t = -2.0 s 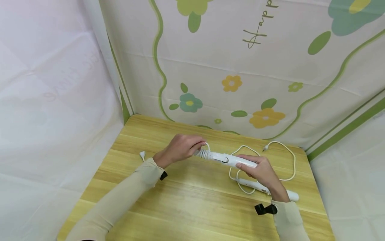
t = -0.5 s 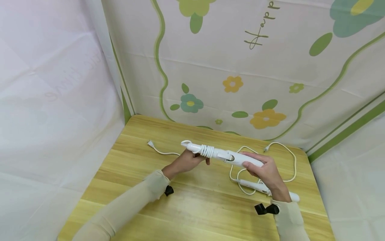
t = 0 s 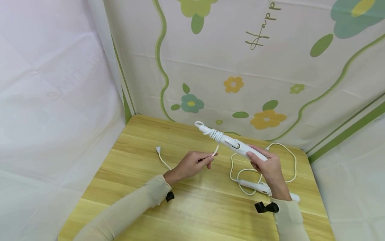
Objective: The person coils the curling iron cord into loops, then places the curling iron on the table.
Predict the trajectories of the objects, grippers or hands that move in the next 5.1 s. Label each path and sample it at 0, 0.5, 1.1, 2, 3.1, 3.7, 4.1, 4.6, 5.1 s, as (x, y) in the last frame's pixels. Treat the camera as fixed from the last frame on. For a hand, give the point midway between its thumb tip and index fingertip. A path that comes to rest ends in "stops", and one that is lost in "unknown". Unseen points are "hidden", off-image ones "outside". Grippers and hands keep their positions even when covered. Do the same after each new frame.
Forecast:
white curling iron with cord: (232, 143) (230, 148) (222, 161) (223, 167) (232, 146) (222, 162) (220, 169) (220, 172) (226, 163)
left hand: (216, 160) (209, 157) (209, 154) (212, 160) (216, 163) (211, 157) (210, 163) (211, 163) (213, 155)
right hand: (249, 150) (247, 154) (238, 165) (244, 169) (248, 153) (238, 165) (237, 171) (240, 172) (247, 166)

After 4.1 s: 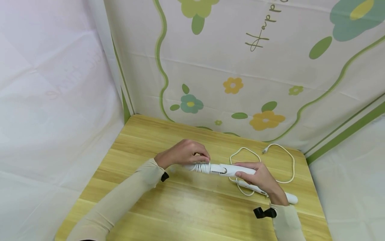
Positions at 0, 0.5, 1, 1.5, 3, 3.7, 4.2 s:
white curling iron with cord: (219, 169) (220, 173) (225, 164) (234, 146) (218, 173) (219, 175) (223, 161)
left hand: (209, 163) (210, 163) (213, 156) (215, 166) (211, 169) (212, 168) (213, 164)
right hand: (236, 171) (239, 173) (247, 166) (252, 155) (235, 174) (238, 174) (244, 165)

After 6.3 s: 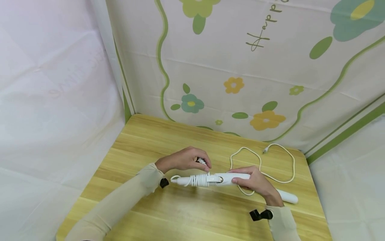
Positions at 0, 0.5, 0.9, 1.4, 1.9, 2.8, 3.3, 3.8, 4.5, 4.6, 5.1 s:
white curling iron with cord: (213, 179) (215, 177) (216, 164) (213, 156) (207, 158) (195, 153) (189, 150) (182, 146) (176, 144) stops
left hand: (210, 172) (211, 170) (210, 159) (205, 158) (199, 160) (189, 155) (182, 151) (175, 146) (169, 146) (168, 146) (166, 147)
right hand: (232, 178) (233, 175) (235, 167) (227, 161) (219, 164) (209, 162) (202, 158) (194, 154) (186, 153) stops

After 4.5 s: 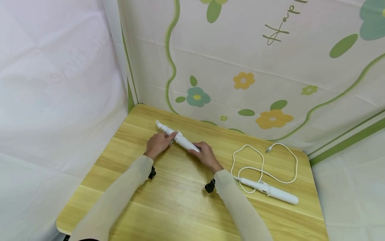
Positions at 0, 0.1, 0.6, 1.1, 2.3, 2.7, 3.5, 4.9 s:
left hand: (172, 140) (171, 140) (169, 141) (168, 141) (181, 145) (194, 152) (210, 163) (229, 175)
right hand: (189, 148) (189, 148) (188, 149) (189, 149) (209, 157) (217, 164) (240, 170) (271, 183)

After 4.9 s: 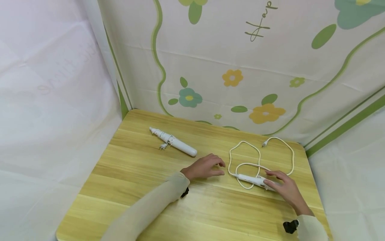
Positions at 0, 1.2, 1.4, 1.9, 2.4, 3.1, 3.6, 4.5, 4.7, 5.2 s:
white curling iron with cord: (265, 183) (265, 184) (265, 184) (263, 185) (264, 184) (266, 174) (259, 163) (248, 157) (244, 154) (246, 149)
left hand: (225, 172) (228, 178) (227, 178) (229, 178) (229, 176) (221, 161) (209, 149) (196, 144) (194, 141) (188, 140)
right hand: (267, 178) (278, 192) (277, 192) (276, 193) (278, 194) (282, 183) (275, 170) (264, 164) (261, 160) (263, 155)

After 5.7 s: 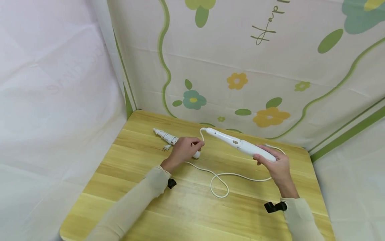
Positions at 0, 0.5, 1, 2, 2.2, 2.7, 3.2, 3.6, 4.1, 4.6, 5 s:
white curling iron with cord: (241, 145) (234, 152) (237, 162) (243, 147) (243, 146) (241, 148) (238, 156) (239, 160) (242, 150) (245, 143) (243, 144)
left hand: (204, 147) (201, 154) (205, 151) (214, 144) (214, 148) (212, 149) (212, 145) (212, 145) (214, 142) (220, 148) (216, 148)
right hand: (257, 152) (250, 157) (253, 165) (259, 153) (260, 152) (258, 154) (255, 160) (256, 162) (260, 154) (263, 149) (262, 151)

